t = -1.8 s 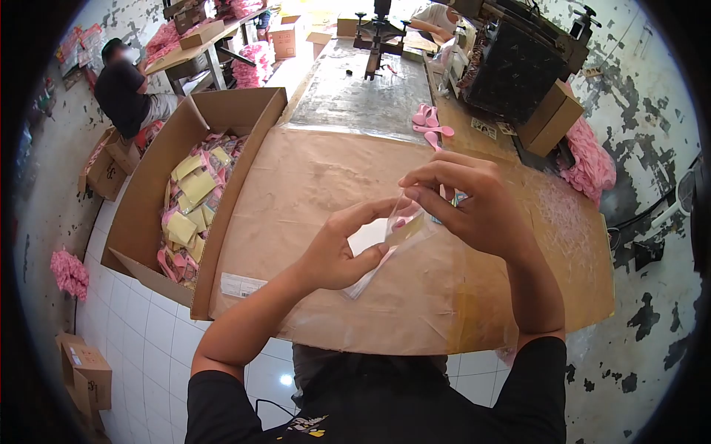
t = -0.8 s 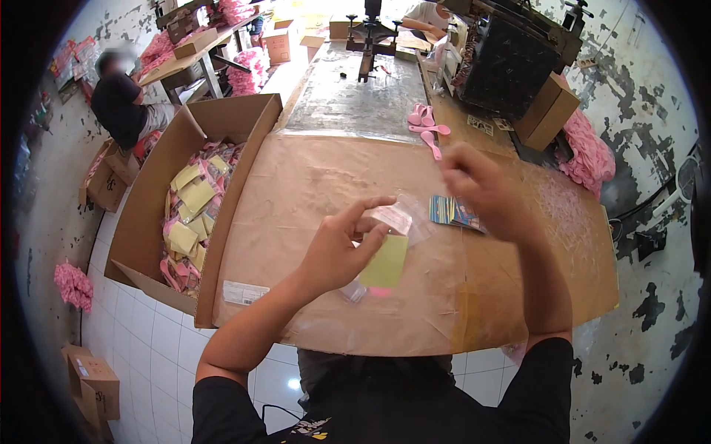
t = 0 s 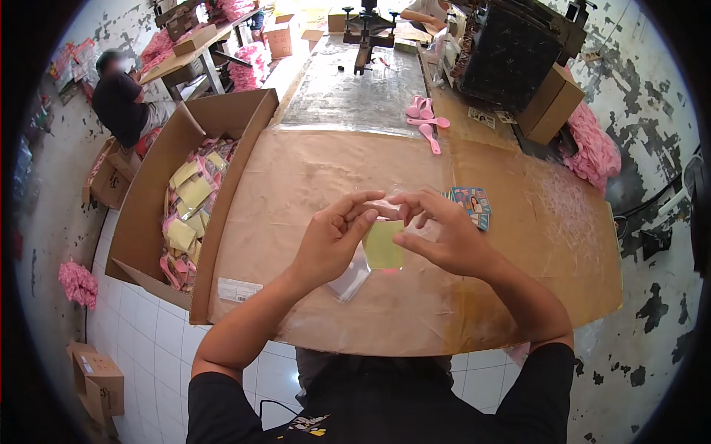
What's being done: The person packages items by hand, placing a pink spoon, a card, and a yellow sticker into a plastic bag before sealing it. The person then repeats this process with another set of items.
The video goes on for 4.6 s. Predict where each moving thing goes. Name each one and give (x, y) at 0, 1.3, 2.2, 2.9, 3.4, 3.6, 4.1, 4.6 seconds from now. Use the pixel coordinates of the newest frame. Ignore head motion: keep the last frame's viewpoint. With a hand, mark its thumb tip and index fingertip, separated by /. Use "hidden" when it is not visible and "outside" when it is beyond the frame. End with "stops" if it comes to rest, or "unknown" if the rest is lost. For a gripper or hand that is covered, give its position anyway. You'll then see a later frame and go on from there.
clear packet with yellow-backed card and pink spoon: (384, 241) (395, 244) (177, 171) hidden hidden hidden hidden hidden
blue picture card with yellow back: hidden hidden (473, 207) (462, 196) (417, 210) (414, 209) (404, 206) (404, 207)
left hand: (374, 214)/(382, 194) (377, 224)/(387, 213) (298, 171)/(315, 163) (360, 217)/(356, 210) (375, 224)/(369, 203) (373, 225)/(368, 196) stops
right hand: (399, 235)/(394, 206) (415, 220)/(405, 209) (470, 193)/(471, 178) (473, 192)/(471, 181) (431, 206)/(423, 188) (419, 201)/(407, 185) (414, 197)/(400, 184) (411, 203)/(399, 188)

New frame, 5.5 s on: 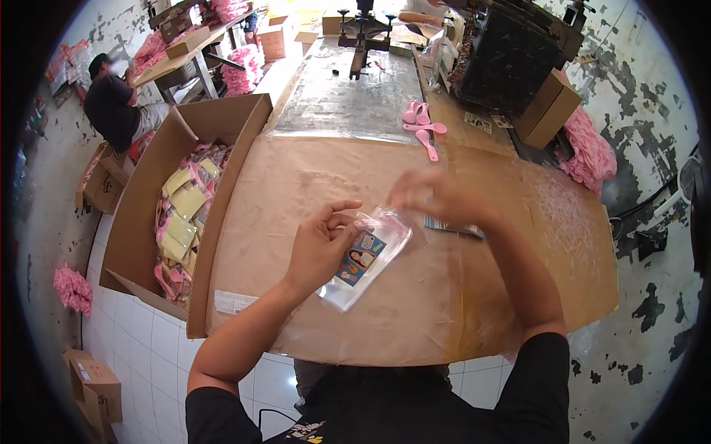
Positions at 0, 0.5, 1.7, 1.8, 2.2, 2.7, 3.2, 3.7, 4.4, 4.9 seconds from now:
clear plastic bag: (359, 254) (355, 260) (357, 252) (359, 253) (356, 253) (376, 251) (386, 259) (375, 280) (378, 262) (385, 260)
blue picture card with yellow back: (359, 258) (355, 260) (357, 254) (359, 255) (360, 258) (377, 255) (386, 265) (374, 286) (377, 267) (384, 265)
pink plastic spoon: hidden hidden (389, 181) (386, 186) (355, 254) (377, 257) hidden hidden (378, 292) (383, 292)
pair of pink plastic spoons: (416, 113) (410, 117) hidden hidden (398, 159) stops
left hand: (359, 225)/(356, 204) (358, 221)/(366, 224) (360, 221)/(361, 207) (361, 224)/(364, 209) (353, 216)/(364, 207) (359, 231)/(367, 202) (373, 235)/(379, 205) (377, 249)/(376, 214) (363, 230)/(369, 204) (371, 234)/(379, 218)
right hand: (400, 207)/(391, 200) (398, 119)/(402, 108) (394, 172)/(385, 133) (393, 177)/(384, 137) (382, 192)/(365, 162) (405, 223)/(388, 213) (415, 199)/(401, 174) (384, 231)/(385, 216) (555, 197)/(555, 182) (398, 254)/(390, 222)

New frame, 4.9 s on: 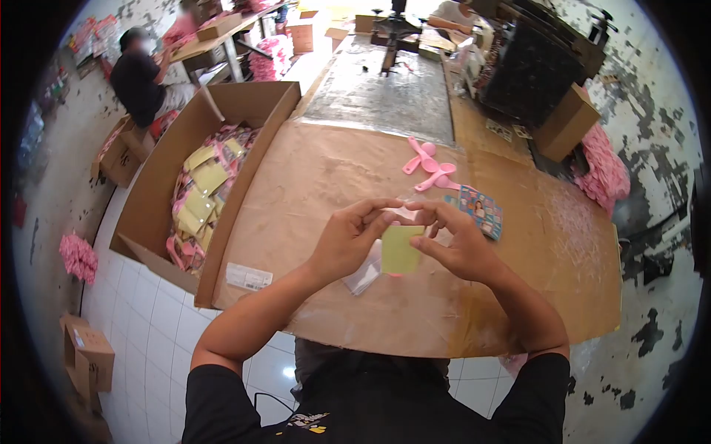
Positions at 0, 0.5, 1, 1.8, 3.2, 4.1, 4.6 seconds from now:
clear plastic bag: (401, 245) (401, 248) (403, 248) (406, 250) (307, 134) hidden hidden
blue picture card with yellow back: (401, 249) (401, 252) (403, 251) (406, 252) (302, 134) hidden hidden
pink plastic spoon: (397, 275) (393, 277) (396, 277) (399, 278) (336, 152) hidden hidden
blue picture card with yellow back: (480, 211) (480, 211) (480, 211) (480, 211) (480, 211) (446, 217) (425, 202)
left hand: (391, 218)/(400, 205) (394, 225)/(400, 213) (393, 224)/(400, 219) (385, 227)/(401, 217) (290, 153)/(311, 139) (389, 212)/(385, 197) (392, 215)/(386, 188)
right hand: (415, 240)/(411, 208) (415, 235)/(411, 217) (420, 229)/(414, 221) (425, 225)/(416, 219) (466, 200)/(463, 177) (462, 215)/(455, 200) (441, 197)/(430, 182)

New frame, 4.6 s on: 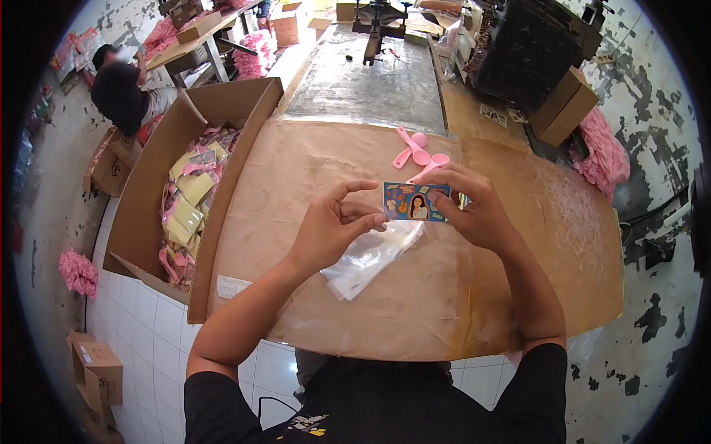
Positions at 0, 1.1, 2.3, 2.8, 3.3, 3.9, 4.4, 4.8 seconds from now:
clear plastic bag: (368, 250) (375, 244) (378, 273) (416, 255) (411, 274) (396, 293) (387, 257) (399, 252)
blue picture card with yellow back: (417, 203) (374, 243) (376, 280) (416, 258) (410, 274) (396, 292) (388, 258) (398, 254)
pink plastic spoon: hidden (445, 176) (377, 266) (415, 258) hidden hidden (394, 282) (394, 278)
left hand: (381, 220)/(374, 188) (384, 227)/(386, 208) (396, 243)/(405, 225) (391, 239)/(402, 205) (407, 244)/(417, 214) (401, 258)/(406, 215) (384, 225)/(395, 203) (389, 224)/(400, 219)
right hand: (434, 197)/(421, 181) (456, 181)/(456, 173) (442, 217)/(392, 190) (447, 228)/(447, 225) (444, 211)/(444, 194) (416, 227)/(416, 217) (561, 184)/(557, 171) (438, 236)/(434, 210)

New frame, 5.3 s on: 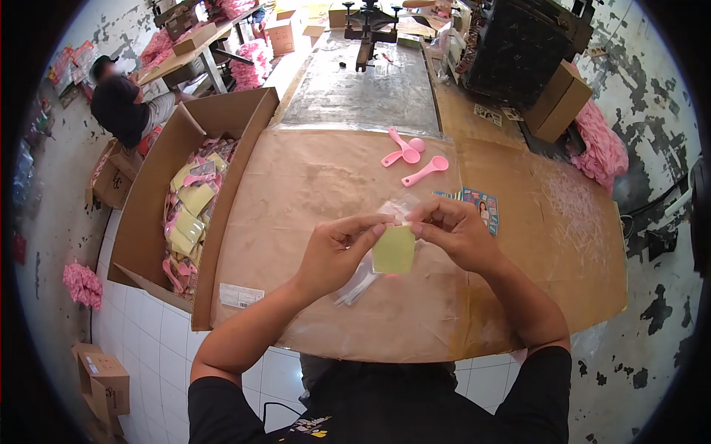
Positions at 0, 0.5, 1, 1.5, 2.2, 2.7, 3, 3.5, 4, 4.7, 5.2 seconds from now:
clear plastic bag: (393, 246) (398, 253) (398, 248) (354, 190) hidden hidden hidden hidden hidden hidden hidden
blue picture card with yellow back: (393, 250) (398, 254) (398, 249) (352, 189) hidden hidden hidden hidden hidden hidden hidden
pink plastic spoon: (396, 284) (401, 285) (402, 281) (385, 218) hidden hidden hidden hidden hidden hidden hidden
blue picture card with yellow back: (481, 210) (481, 210) (481, 210) (479, 201) (477, 191) (401, 243) (415, 214) (407, 234) (377, 252) (372, 248) (371, 261)
pink plastic spoon: (424, 171) (424, 171) (424, 171) (424, 171) (424, 171) (424, 171) (424, 171) (424, 171) (424, 171) (403, 189) (364, 260)
left hand: (378, 232)/(388, 220) (370, 231)/(388, 222) (376, 231)/(386, 215) (345, 202)/(349, 188) (373, 228)/(368, 215) (359, 210)/(357, 197) (372, 220)/(368, 201) (384, 239)/(382, 210) (382, 238)/(385, 218) (380, 228)/(383, 210) (372, 218)/(383, 210)
right hand: (415, 229)/(407, 217) (424, 230)/(412, 223) (418, 229)/(409, 205) (440, 205)/(433, 190) (485, 190)/(482, 177) (413, 248)/(397, 234) (432, 217)/(422, 193) (424, 232)/(407, 209) (411, 214)/(405, 211) (408, 171)/(408, 145) (392, 213)/(381, 184)

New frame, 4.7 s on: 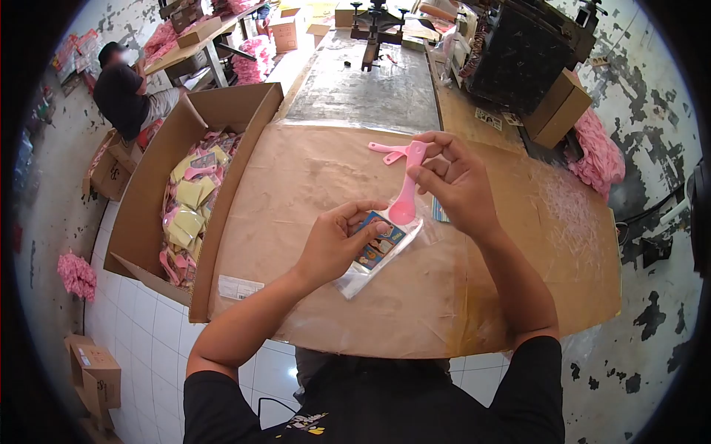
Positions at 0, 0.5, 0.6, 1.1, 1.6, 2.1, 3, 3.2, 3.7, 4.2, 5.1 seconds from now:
clear plastic bag: (373, 243) (371, 251) (369, 254) (391, 236) (393, 256) (386, 269) (391, 249) (395, 248) (396, 240) (402, 246) (394, 228)
blue picture card with yellow back: (375, 242) (375, 254) (373, 257) (393, 239) (393, 259) (386, 273) (392, 252) (396, 252) (397, 242) (403, 247) (395, 228)
pink plastic spoon: (409, 184) (368, 253) (366, 256) (398, 240) (390, 289) (369, 295) (393, 280) (394, 278) (394, 271) (404, 276) (403, 262)
left hand: (383, 223)/(386, 206) (377, 213)/(386, 206) (377, 216)/(385, 207) (378, 230)/(386, 195) (389, 233)/(394, 207) (387, 245)/(392, 211) (382, 219)/(385, 195) (384, 220)/(387, 197) (380, 219)/(387, 209) (377, 225)/(387, 217) (383, 220)/(388, 200)
right hand: (413, 168)/(414, 143) (397, 209)/(387, 179) (407, 191)/(390, 176) (423, 212)/(417, 200) (422, 202)/(419, 185) (403, 222)/(404, 206) (510, 200)/(510, 178) (416, 244)/(409, 214) (416, 221)/(408, 210) (425, 220)/(414, 212) (417, 230)/(406, 214)

